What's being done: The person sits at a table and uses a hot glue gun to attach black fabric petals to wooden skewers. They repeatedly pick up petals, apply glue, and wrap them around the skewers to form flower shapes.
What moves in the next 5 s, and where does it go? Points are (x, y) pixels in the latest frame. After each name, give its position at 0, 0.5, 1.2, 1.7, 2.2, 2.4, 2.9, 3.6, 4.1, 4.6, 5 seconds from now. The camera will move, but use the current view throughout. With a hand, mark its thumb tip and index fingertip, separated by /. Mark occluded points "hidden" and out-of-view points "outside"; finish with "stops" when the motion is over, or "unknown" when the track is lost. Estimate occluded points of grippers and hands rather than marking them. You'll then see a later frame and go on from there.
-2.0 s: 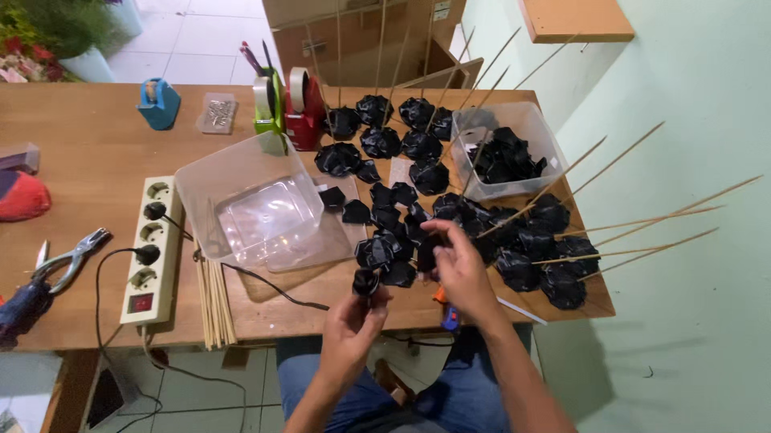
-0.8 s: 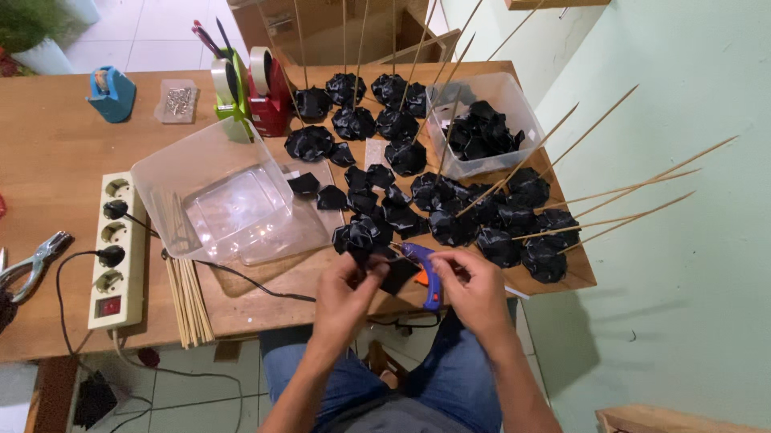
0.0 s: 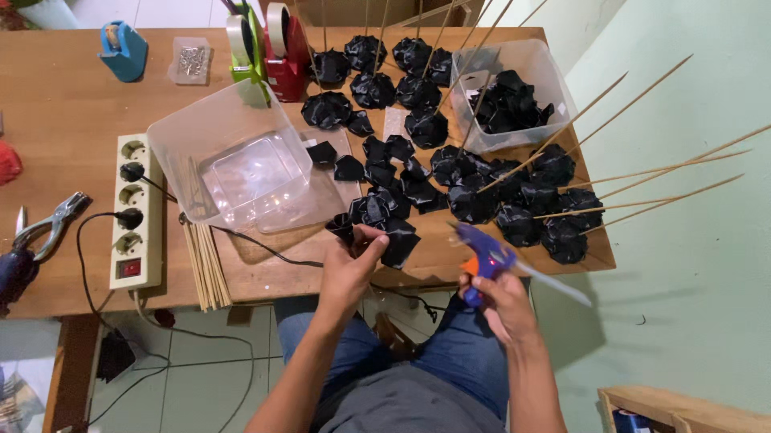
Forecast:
blue hot glue gun: (487, 253) (474, 302) (475, 304) (486, 295) (489, 288) (488, 263) (461, 241) stops
black fabric rose on a skewer: (341, 227) (362, 244) (362, 247) (364, 250) (382, 261) (390, 266) (415, 281) (691, 413) (450, 310) stops
black fabric petal: (400, 245) (421, 262) (420, 263) (421, 266) (428, 280) (427, 291) (424, 315) (436, 303) (462, 292) (464, 297) (470, 298)
left hand: (384, 239)/(386, 234) (405, 252)/(407, 248) (405, 254)/(408, 250) (408, 257)/(410, 252) (419, 269)/(424, 264) (419, 279)/(423, 274) (417, 306)/(420, 303) (428, 293)/(428, 299) (440, 284)/(435, 293) (441, 289)/(437, 298) (435, 295)/(446, 273)
right hand: (472, 281)/(474, 262) (457, 306)/(455, 311) (459, 306)/(463, 318) (471, 296)/(481, 315) (476, 289)/(482, 309) (477, 273)/(471, 286) (453, 290)/(451, 271) (621, 405)/(619, 361) (475, 321)/(476, 320) stops

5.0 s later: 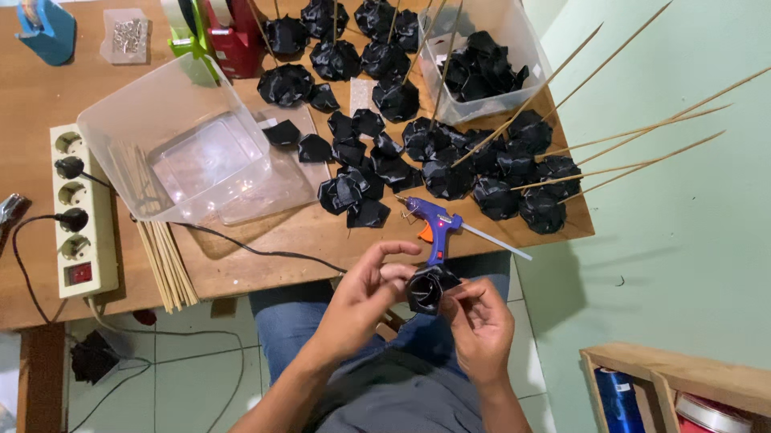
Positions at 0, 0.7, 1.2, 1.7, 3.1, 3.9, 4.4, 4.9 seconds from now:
black fabric rose on a skewer: (425, 290) (414, 282) (410, 267) (415, 265) (414, 278) (423, 273) (432, 282) (424, 287)
left hand: (406, 280)/(417, 256) (418, 297)/(410, 246) (423, 290)/(415, 214) (421, 289)/(430, 217) (427, 292)/(450, 287) (426, 297)/(450, 284) (426, 292)/(446, 285) (431, 298)/(457, 284)
right hand: (447, 300)/(452, 302) (435, 300)/(441, 304) (434, 288)/(439, 299) (430, 283)/(438, 290) (423, 295)/(425, 260) (424, 284)/(412, 284) (434, 293)/(429, 279) (427, 291)/(432, 285)

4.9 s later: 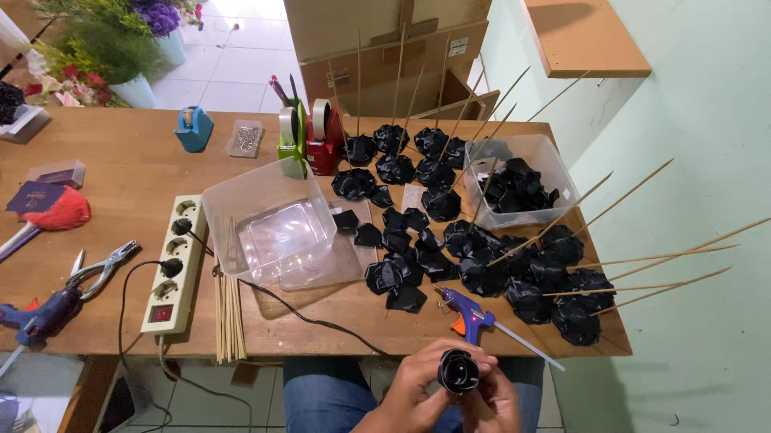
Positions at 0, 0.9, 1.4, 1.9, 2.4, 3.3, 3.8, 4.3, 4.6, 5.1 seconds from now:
black fabric rose on a skewer: (458, 372) (459, 374) (457, 370) (476, 388) (469, 397) (475, 389) (356, 333) (339, 313) (349, 304) (378, 284)
black fabric petal: (383, 277) (383, 277) (383, 277) (383, 277) (383, 277) (383, 277) (383, 277) (383, 277) (385, 276) (407, 324)
left hand: (466, 376)/(490, 369) (451, 375)/(472, 380) (444, 383)/(468, 379) (445, 348)/(453, 350) (439, 397)/(454, 364) (466, 392)/(465, 342) (369, 346)/(379, 345) (372, 339)/(382, 339) (366, 331)/(379, 351) (405, 329)/(411, 330)
right hand: (459, 380)/(464, 374) (452, 381)/(448, 377) (460, 391)/(449, 389) (468, 389)/(456, 400) (473, 389)/(465, 393) (472, 392)/(472, 382) (423, 352)/(416, 348) (394, 283)/(403, 266) (405, 278)/(408, 275) (414, 346)/(410, 336)

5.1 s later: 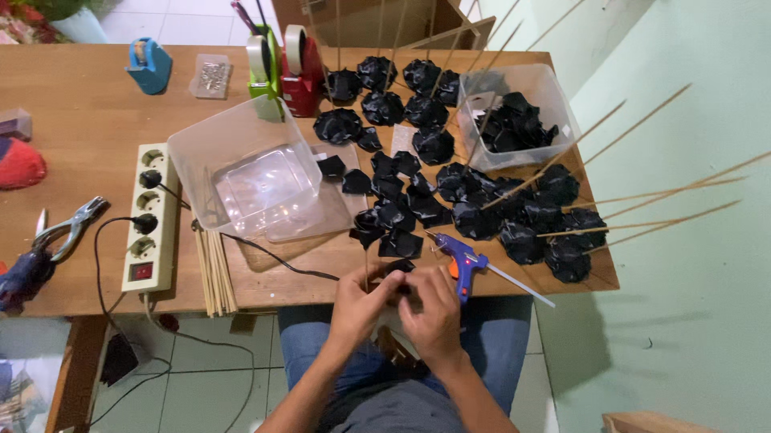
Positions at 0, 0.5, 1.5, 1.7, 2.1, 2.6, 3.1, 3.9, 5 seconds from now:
blue hot glue gun: (463, 257) (465, 263) (453, 329) (452, 328) (456, 331) (474, 322) (469, 268) (468, 254) (468, 254)
black fabric rose on a skewer: (366, 231) (365, 229) (404, 243) (404, 244) (402, 243) (404, 244) (418, 263) (542, 301) (503, 337)
black fabric petal: (399, 269) (399, 274) (417, 293) (417, 294) (412, 291) (413, 294) (421, 313) (450, 359) (489, 310)
left hand: (397, 274)/(403, 275) (393, 270)/(398, 267) (406, 283)/(412, 283) (407, 286)/(412, 285) (400, 280)/(406, 279) (402, 282)/(409, 281) (410, 303)/(418, 300) (451, 342)/(449, 348) (469, 300)/(464, 307)
right hand: (407, 290)/(402, 281) (460, 288)/(479, 291) (440, 334)/(444, 337) (439, 332)/(447, 339) (443, 333)/(452, 343) (461, 321)/(472, 341) (471, 290)/(466, 281) (506, 313)/(496, 308) (510, 336)/(508, 328)

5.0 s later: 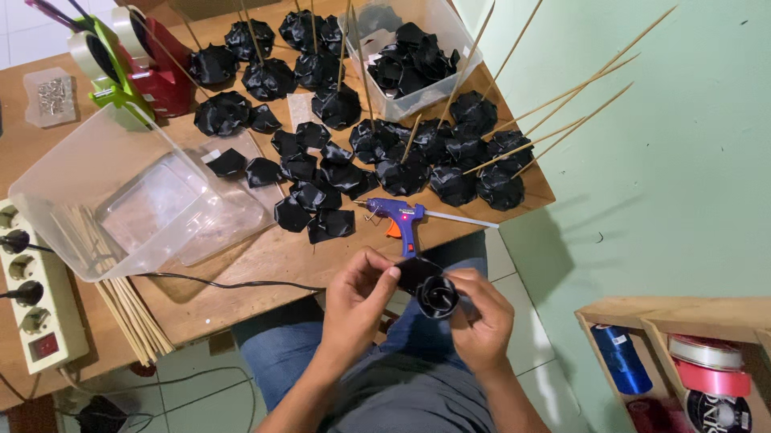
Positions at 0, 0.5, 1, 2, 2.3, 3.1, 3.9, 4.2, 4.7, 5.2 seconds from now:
black fabric rose on a skewer: (436, 296) (411, 286) (395, 277) (392, 274) (391, 271) (397, 274) (377, 262) (390, 273) (354, 325) (344, 335)
black fabric petal: (416, 273) (405, 268) hidden hidden hidden hidden (346, 285) (357, 274) (345, 294) hidden
left hand: (395, 268)/(393, 277) (386, 281)/(393, 264) (406, 294)/(401, 246) (382, 283)/(388, 290) (388, 284)/(388, 284) (367, 311)/(359, 294) (333, 304)/(343, 284) (294, 296)/(312, 288) (295, 334)/(334, 289) (294, 326)/(348, 283)
right hand: (442, 293)/(439, 285) (427, 287)/(425, 285) (421, 288)/(415, 292) (415, 287)/(411, 292) (423, 288)/(414, 291) (408, 292)/(408, 296) (369, 292)/(368, 272) (371, 293)/(380, 260) (358, 316)/(361, 305) (359, 323)/(354, 309)

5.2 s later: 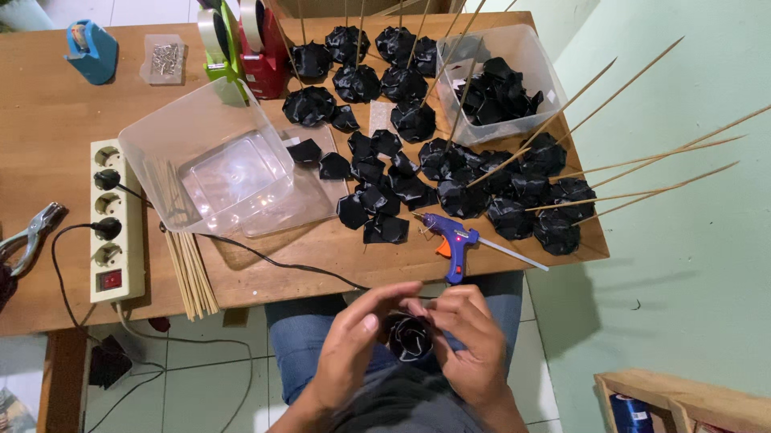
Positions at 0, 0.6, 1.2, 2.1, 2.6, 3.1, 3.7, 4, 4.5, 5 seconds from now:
black fabric rose on a skewer: (408, 338) (398, 347) (394, 348) (384, 357) (389, 355) (417, 362) (445, 298) (470, 279) (448, 282) (299, 274)
left hand: (374, 317)/(419, 289) (399, 327)/(423, 320) (387, 339)/(384, 339) (385, 344)/(399, 349) (381, 332)/(397, 334) (415, 357)/(432, 346) (397, 320)/(407, 303) (388, 300)/(401, 294) (400, 308)/(408, 296) (320, 288)/(339, 293)
right hand: (423, 330)/(416, 316) (415, 325)/(415, 324) (415, 332)/(414, 333) (410, 335)/(409, 340) (416, 330)/(406, 331) (420, 343)/(424, 359) (423, 320)/(421, 314) (444, 307)/(437, 311) (427, 310)/(424, 304) (398, 249)/(391, 242)

